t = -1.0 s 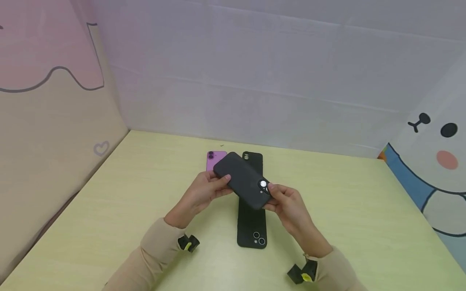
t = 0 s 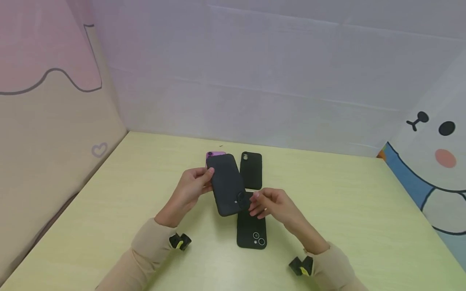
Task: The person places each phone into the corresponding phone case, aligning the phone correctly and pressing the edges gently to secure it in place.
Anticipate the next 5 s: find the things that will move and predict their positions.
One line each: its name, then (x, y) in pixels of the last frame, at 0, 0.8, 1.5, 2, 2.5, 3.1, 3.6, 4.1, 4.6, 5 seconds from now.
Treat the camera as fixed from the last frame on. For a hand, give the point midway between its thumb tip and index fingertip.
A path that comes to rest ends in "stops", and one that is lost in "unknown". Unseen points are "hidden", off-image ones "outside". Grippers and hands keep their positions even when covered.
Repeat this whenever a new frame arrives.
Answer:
black phone in black case: (228, 184) (216, 206) (213, 216) (213, 216) (212, 218) stops
pink phone: (213, 154) (213, 154) (213, 154) (213, 154) (213, 154) (213, 154) (213, 154) (213, 154) (214, 169) (215, 168)
left hand: (214, 171) (210, 188) (208, 200) (207, 201) (204, 205) (204, 207) (205, 197) (211, 179) (215, 171) (219, 171)
right hand: (251, 200) (258, 175) (256, 169) (251, 169) (248, 171) (245, 171) (245, 171) (245, 170) (245, 169) (248, 167)

